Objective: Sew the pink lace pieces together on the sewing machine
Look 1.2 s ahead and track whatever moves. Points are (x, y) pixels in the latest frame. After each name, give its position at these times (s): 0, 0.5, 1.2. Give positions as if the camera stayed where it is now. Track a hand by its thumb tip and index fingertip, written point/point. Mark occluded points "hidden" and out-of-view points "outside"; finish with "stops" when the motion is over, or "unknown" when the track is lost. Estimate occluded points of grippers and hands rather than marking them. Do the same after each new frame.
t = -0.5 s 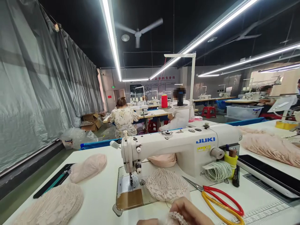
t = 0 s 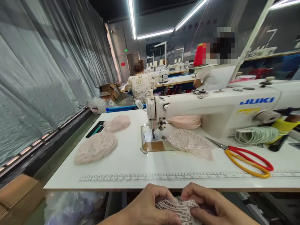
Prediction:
pink lace piece with mesh lining: (178, 211) outside outside
left hand: outside/(176, 212) outside outside

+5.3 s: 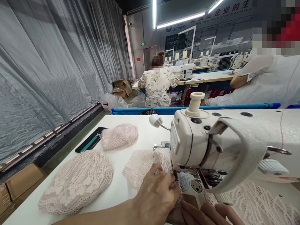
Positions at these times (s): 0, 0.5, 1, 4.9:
pink floral lace panel: (255, 203) (255, 203) (246, 204) hidden
left hand: (176, 194)/(174, 196) (180, 192)/(176, 195) (188, 206)/(174, 194) unknown

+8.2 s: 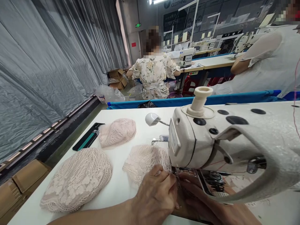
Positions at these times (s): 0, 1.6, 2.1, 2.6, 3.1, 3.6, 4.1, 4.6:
left hand: (178, 187)/(174, 191) (178, 187)/(176, 193) (178, 186)/(177, 191) (178, 187)/(176, 193) (183, 194)/(176, 192) (182, 192)/(177, 191) (185, 196)/(176, 191) (179, 188)/(177, 192)

